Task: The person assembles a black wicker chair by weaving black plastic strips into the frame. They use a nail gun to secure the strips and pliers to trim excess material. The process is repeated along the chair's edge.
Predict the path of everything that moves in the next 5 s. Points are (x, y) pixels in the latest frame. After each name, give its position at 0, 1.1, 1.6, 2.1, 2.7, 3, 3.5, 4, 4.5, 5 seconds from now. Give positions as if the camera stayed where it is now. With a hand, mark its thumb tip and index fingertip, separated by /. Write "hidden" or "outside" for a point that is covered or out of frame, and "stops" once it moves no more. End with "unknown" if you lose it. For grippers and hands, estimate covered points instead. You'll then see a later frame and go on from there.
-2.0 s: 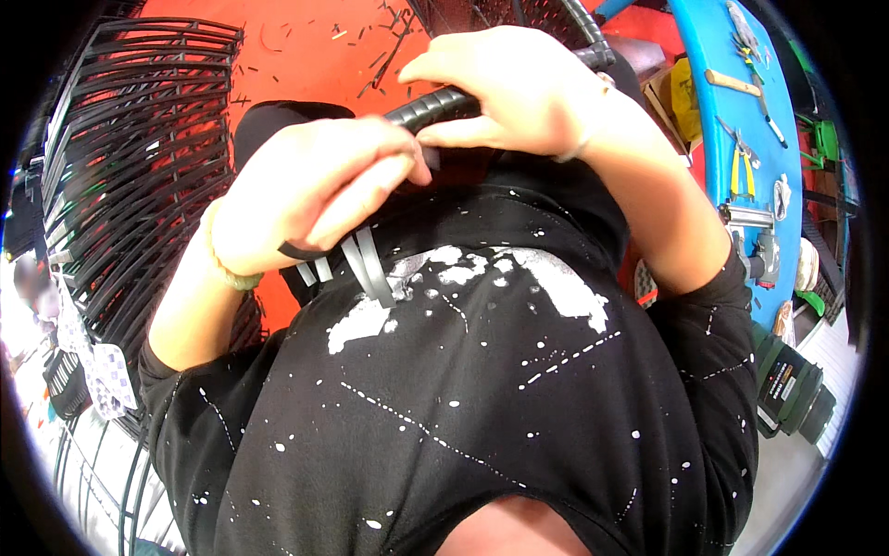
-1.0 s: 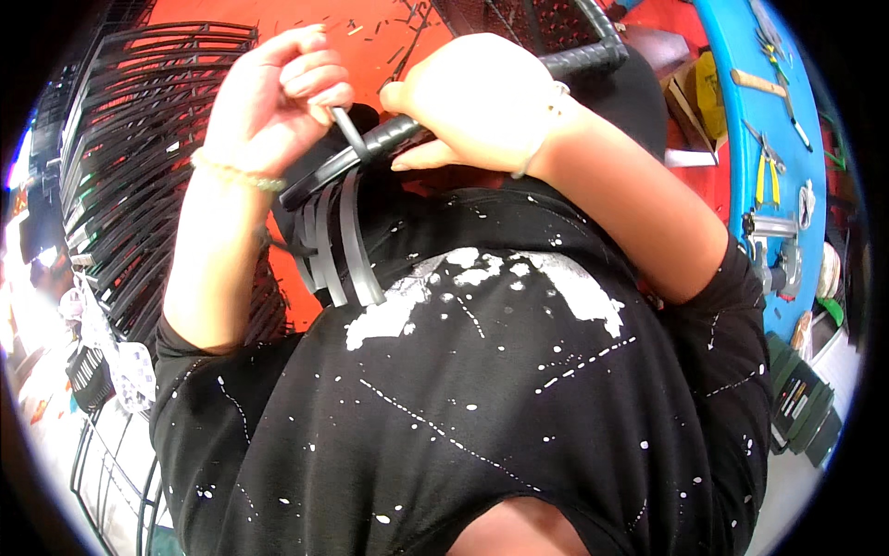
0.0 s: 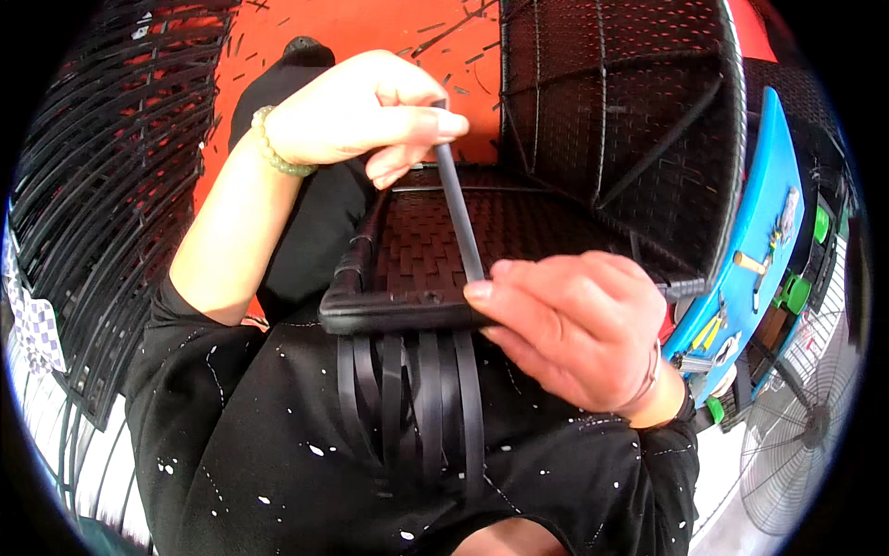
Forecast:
black wicker chair: (556, 195) (529, 188) (568, 197) (626, 163) (604, 167) (607, 165) (606, 156) (637, 183) (644, 182) (658, 230)
black plastic strip: (458, 208) (477, 195) (478, 199) (482, 177) (486, 153) (486, 142) (475, 152) (489, 180) (501, 186) hidden
left hand: (460, 119)/(398, 151) (478, 100)/(458, 132) (468, 139)/(483, 127) (446, 180)/(465, 166) (478, 134)/(485, 123) (477, 117)/(487, 110) (460, 149)/(468, 156) (454, 152)/(463, 159) (469, 164)/(481, 170) (465, 271)/(501, 252)
right hand: (501, 320)/(488, 292) (514, 319)/(495, 273) (512, 301)/(501, 261) (497, 266)/(502, 251) (477, 308)/(463, 302) (472, 302)/(464, 299) (466, 305)/(472, 303) (505, 277)/(504, 266) (508, 266)/(525, 265) (521, 318)/(537, 320)

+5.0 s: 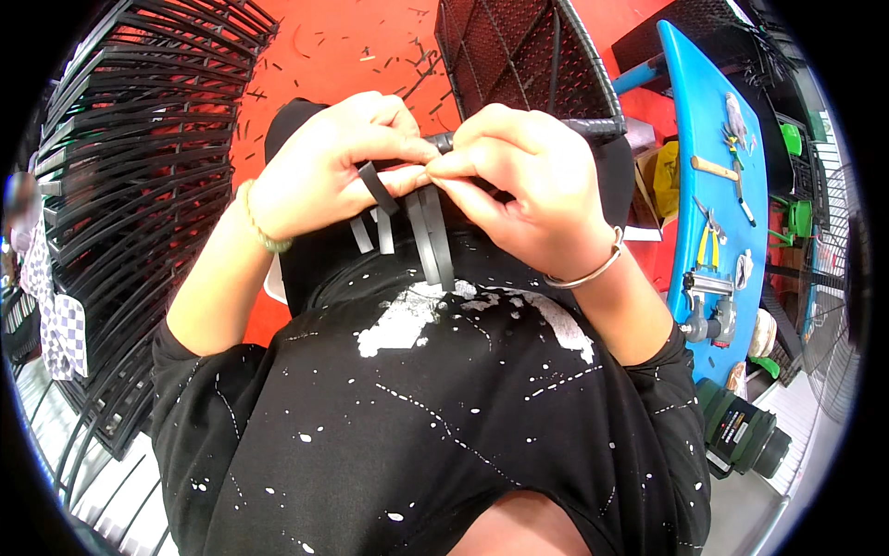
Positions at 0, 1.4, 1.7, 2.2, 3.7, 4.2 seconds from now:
black wicker chair: (511, 86) (541, 92) (542, 91) (536, 83) (518, 97) (504, 77)
grey pneumatic nail gun: (710, 307) (710, 307) (710, 307) (710, 307) (713, 309) (747, 301)
black plastic strip: hidden (408, 127) (403, 126) (401, 110) (395, 64) (420, 44)
left hand: (411, 185)/(429, 159) (409, 109)/(413, 121) (402, 105)/(407, 121) (427, 120)/(397, 138) (420, 72)/(381, 101) (442, 54)/(403, 80)
right hand: (447, 181)/(452, 167) (432, 159)/(436, 144) (412, 165)/(428, 143) (417, 164)/(433, 140) (724, 317)/(707, 311) (748, 301)/(745, 298)

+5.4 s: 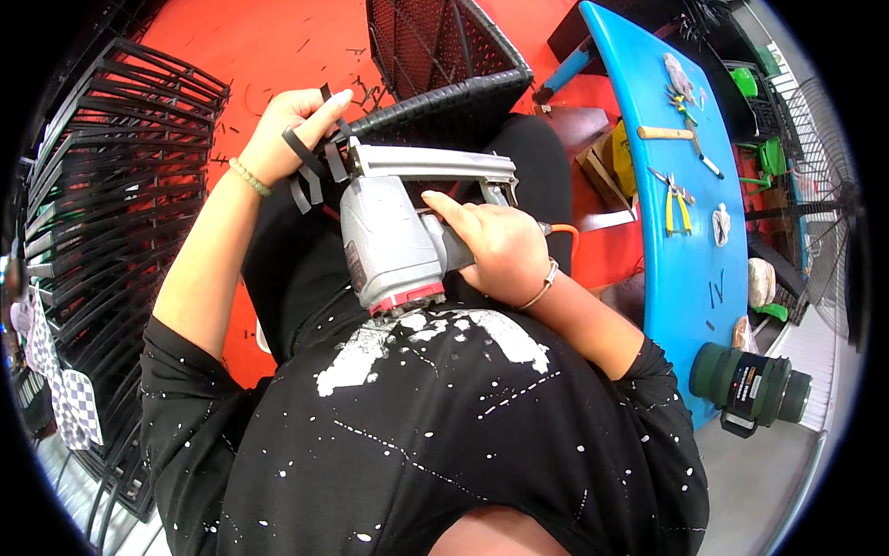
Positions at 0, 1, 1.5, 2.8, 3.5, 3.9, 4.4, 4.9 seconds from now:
black wicker chair: (433, 95) (435, 97) (443, 98) (410, 157) (404, 157) (397, 159) (393, 152) (411, 153)
grey pneumatic nail gun: (410, 222) (662, 173) (683, 281) (686, 274) stops
yellow-handled pliers: (675, 200) (675, 200) (675, 200) (654, 164) (494, 222) (466, 202) (438, 192) (599, 109)
black plastic strip: (332, 108) (328, 104) (326, 116) (374, 244) (374, 244) (374, 244) (374, 244) hidden
left hand: (350, 99)/(323, 133) (345, 100)/(318, 130) (355, 160)/(335, 154) (350, 273)/(326, 230) (363, 286)/(333, 228) (356, 271)/(332, 227) (357, 264)/(331, 227) (326, 241)/(329, 196)
right hand: (463, 258)/(433, 194) (619, 219)/(638, 188) (700, 278)/(686, 268) (645, 157)/(658, 133) (490, 225)/(471, 132) (485, 223)/(462, 129) (461, 209)/(444, 128) (594, 139)/(627, 95)

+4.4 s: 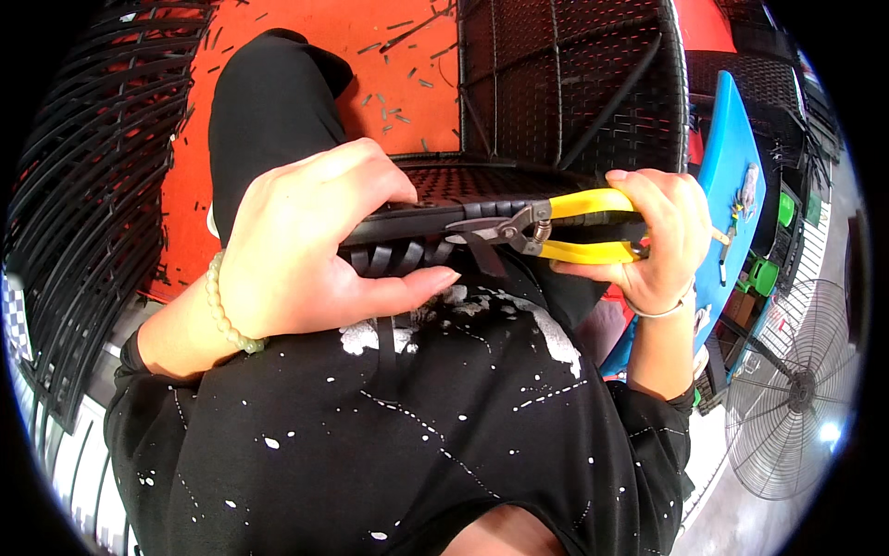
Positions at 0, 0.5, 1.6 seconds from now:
black wicker chair: (535, 153) (570, 187) (605, 219)
yellow-handled pliers: (549, 228) (716, 233) (711, 356)
left hand: (409, 267)/(398, 209) (391, 240)/(423, 173) (511, 214)/(487, 231)
right hand: (559, 260)/(615, 175) (689, 243)/(738, 232) (586, 213)/(638, 164)

